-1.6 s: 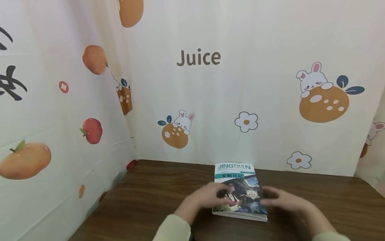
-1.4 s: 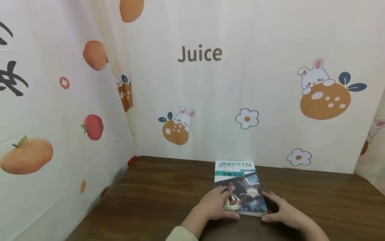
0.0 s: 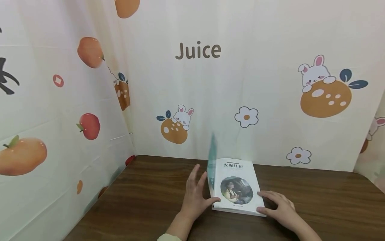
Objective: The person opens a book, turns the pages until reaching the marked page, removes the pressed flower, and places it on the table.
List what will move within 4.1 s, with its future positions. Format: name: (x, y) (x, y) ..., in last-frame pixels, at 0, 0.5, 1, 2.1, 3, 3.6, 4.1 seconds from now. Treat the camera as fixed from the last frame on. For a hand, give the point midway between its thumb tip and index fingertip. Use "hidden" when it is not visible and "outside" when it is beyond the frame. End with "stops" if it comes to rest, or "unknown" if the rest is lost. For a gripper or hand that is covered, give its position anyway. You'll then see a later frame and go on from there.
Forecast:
paperback book with teal and white cover: (235, 185) (222, 183) (218, 185) stops
left hand: (214, 188) (211, 188) (229, 203) (230, 203) (217, 188) (221, 198) (231, 205)
right hand: (259, 203) (259, 203) (259, 204) (262, 195) (260, 198) (259, 200) (261, 203)

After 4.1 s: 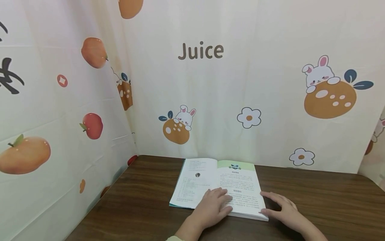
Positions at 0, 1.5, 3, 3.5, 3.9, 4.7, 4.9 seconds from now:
left hand: (233, 206) (230, 193) (225, 200) (235, 205) (236, 209) (233, 205) (233, 201)

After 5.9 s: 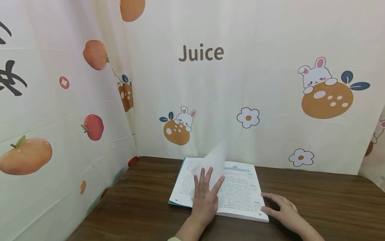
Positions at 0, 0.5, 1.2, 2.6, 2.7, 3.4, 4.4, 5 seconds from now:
left hand: (218, 187) (223, 192) (235, 206) (235, 199) (232, 195) (222, 191) (234, 203) unknown

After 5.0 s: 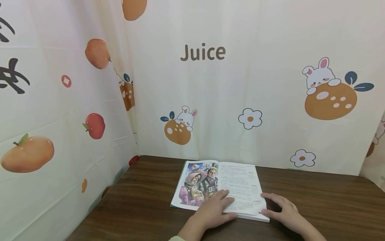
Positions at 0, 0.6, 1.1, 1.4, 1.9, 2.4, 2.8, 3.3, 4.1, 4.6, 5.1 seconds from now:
right hand: (263, 205) (267, 197) (263, 203) (263, 204) (262, 204) (262, 203) (262, 203) (263, 205) (263, 202) (263, 203) (267, 198)

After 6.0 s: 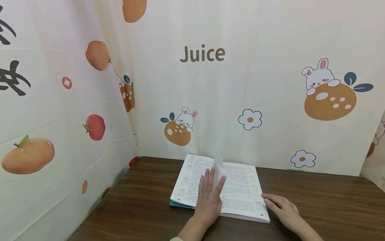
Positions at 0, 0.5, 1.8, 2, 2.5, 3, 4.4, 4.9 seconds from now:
left hand: (221, 189) (212, 184) (238, 213) (238, 213) (237, 211) (236, 211) (217, 187) (216, 196)

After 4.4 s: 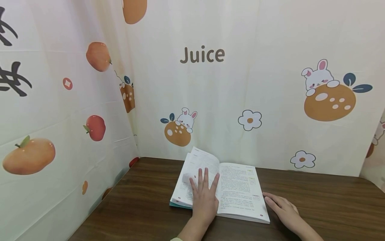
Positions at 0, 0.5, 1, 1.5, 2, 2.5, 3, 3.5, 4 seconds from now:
left hand: (216, 188) (216, 196) (233, 206) unknown

